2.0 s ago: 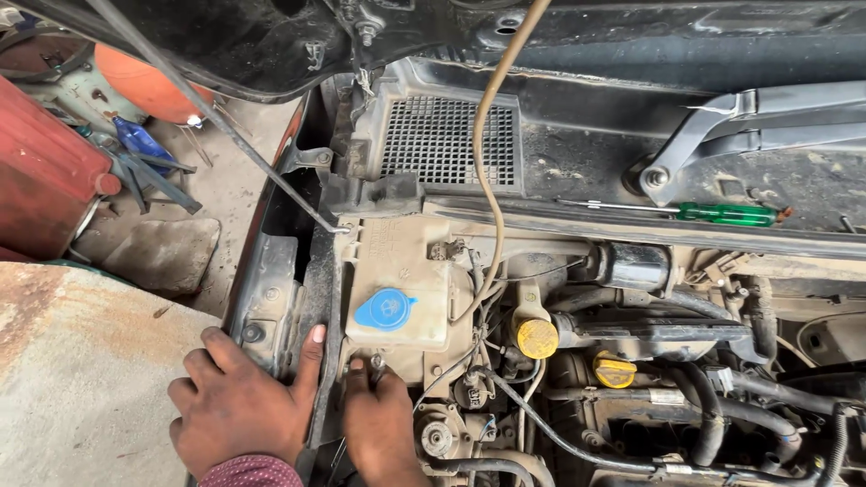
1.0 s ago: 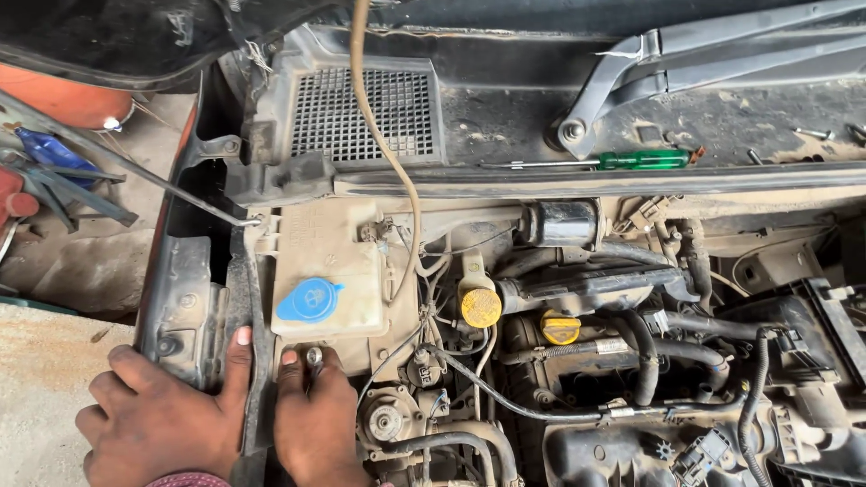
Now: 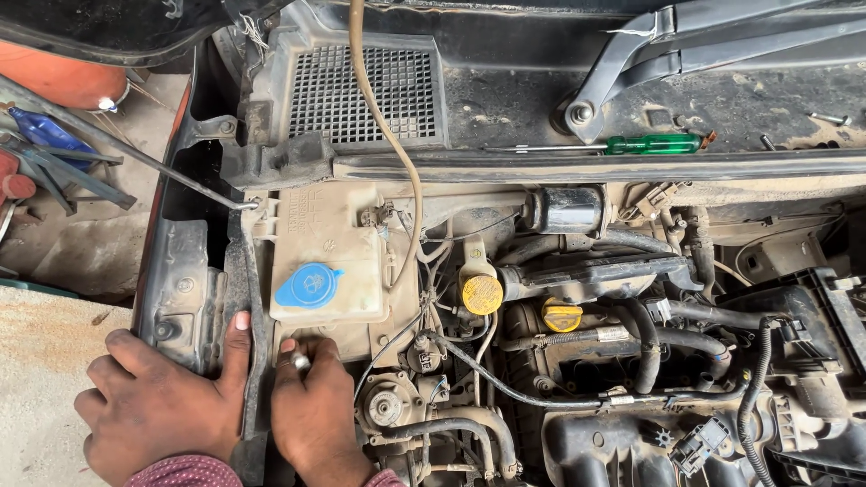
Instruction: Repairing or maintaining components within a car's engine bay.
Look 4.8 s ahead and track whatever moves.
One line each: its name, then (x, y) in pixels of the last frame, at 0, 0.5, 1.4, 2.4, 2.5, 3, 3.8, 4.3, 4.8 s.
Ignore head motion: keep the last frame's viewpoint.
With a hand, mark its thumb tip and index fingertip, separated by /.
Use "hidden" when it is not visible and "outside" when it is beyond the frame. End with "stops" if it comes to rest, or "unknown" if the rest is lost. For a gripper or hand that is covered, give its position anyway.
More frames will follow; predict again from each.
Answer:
left hand: (244, 326)/(118, 358) (245, 332)/(123, 365) (254, 321)/(114, 335) (249, 327)/(102, 348) (247, 329)/(106, 350) (248, 316)/(108, 338) (242, 320)/(104, 341) (247, 320)/(114, 348) (247, 325)/(119, 361)

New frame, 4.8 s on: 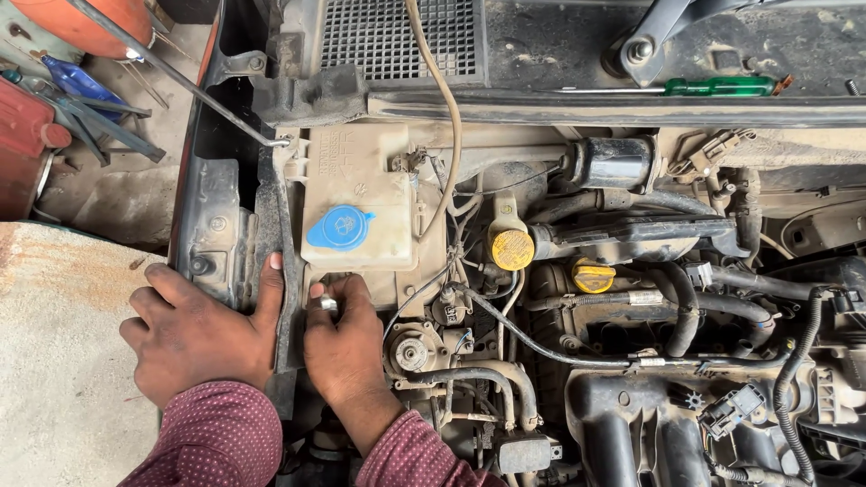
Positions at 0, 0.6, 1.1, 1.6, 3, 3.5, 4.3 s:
chrome socket tool: (327, 304) (338, 304) (339, 302) (335, 302) (339, 306) (340, 301) (344, 294)
left hand: (278, 269)/(156, 289) (278, 268)/(160, 291) (278, 268)/(153, 282) (278, 270)/(154, 288) (286, 265)/(153, 273) (288, 261)/(154, 267) (290, 257)/(159, 265)
right hand: (315, 290)/(322, 299) (314, 291)/(323, 301) (316, 287)/(321, 297) (318, 286)/(326, 299) (322, 293)/(329, 300) (324, 287)/(332, 293) (328, 277)/(339, 286)

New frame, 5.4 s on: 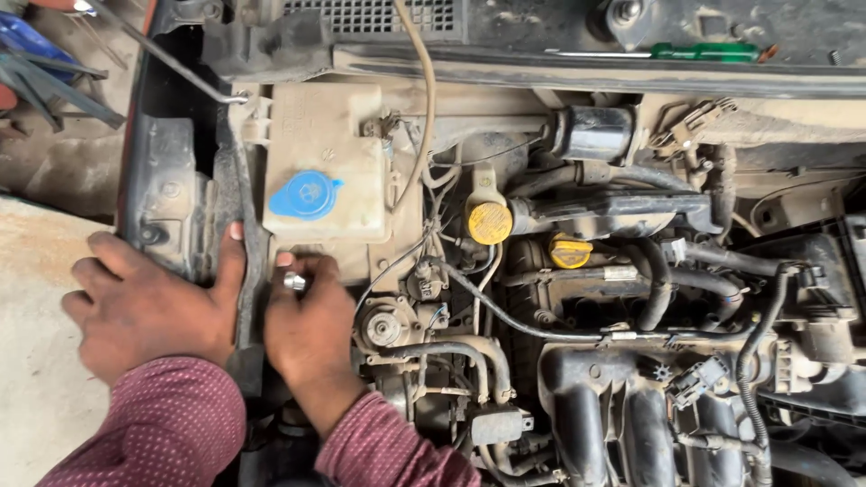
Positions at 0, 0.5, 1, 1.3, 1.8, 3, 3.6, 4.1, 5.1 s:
chrome socket tool: (295, 281) (301, 278) (325, 265) (315, 274) (311, 279) stops
left hand: (242, 236)/(92, 248) (247, 235)/(102, 244) (253, 235)/(139, 236) (258, 233)/(125, 235) (242, 229)/(74, 245) (243, 223)/(74, 247) (239, 225)/(68, 251) (236, 222)/(67, 248) (236, 223)/(63, 245)
right hand: (284, 264)/(297, 267) (290, 259)/(302, 268) (308, 253)/(317, 257) (307, 257)/(320, 264) (288, 259)/(302, 270) (289, 252)/(299, 266) (284, 254)/(295, 265) (286, 258)/(295, 262) (283, 251)/(299, 260)

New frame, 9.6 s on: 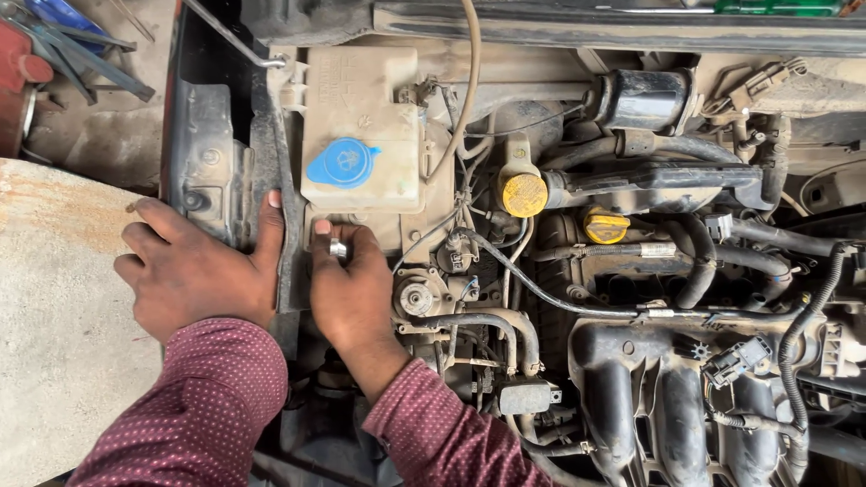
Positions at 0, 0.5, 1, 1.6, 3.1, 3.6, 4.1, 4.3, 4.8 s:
left hand: (280, 205)/(138, 214) (278, 209)/(138, 217) (281, 206)/(143, 212) (280, 207)/(143, 212) (285, 201)/(150, 206) (283, 198)/(153, 200) (279, 197)/(153, 197) (281, 197)/(153, 193) (288, 193)/(164, 191)
right hand: (317, 235)/(325, 240) (314, 236)/(324, 240) (318, 236)/(325, 238) (319, 234)/(327, 239) (323, 227)/(330, 234) (321, 228)/(331, 230) (322, 220)/(334, 230) (324, 222)/(335, 226) (332, 218)/(345, 223)

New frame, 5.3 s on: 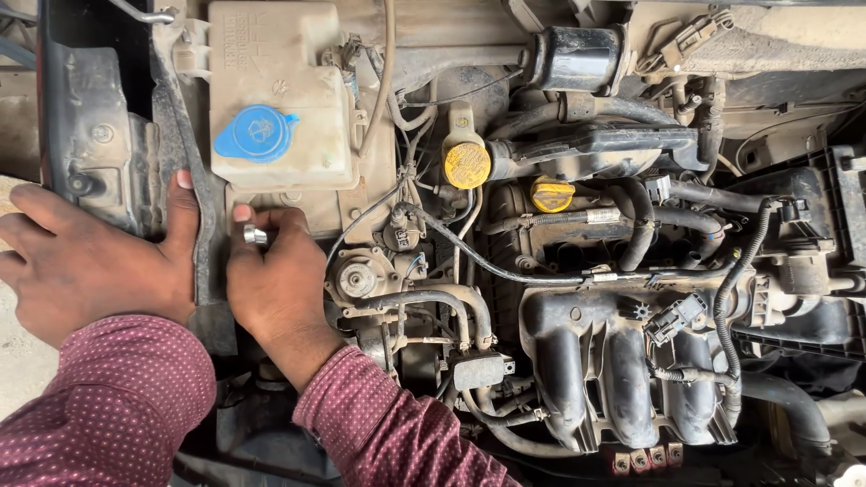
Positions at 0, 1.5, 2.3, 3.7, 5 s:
chrome socket tool: (256, 235) (250, 239) (250, 247) (241, 262) (240, 263)
left hand: (181, 201)/(12, 209) (169, 193)/outside (166, 195)/outside (155, 215)/outside (148, 226)/outside
right hand: (238, 216)/(258, 228) (218, 215)/(246, 226) (219, 229)/(238, 237) (210, 243)/(224, 249) (207, 256)/(216, 254)

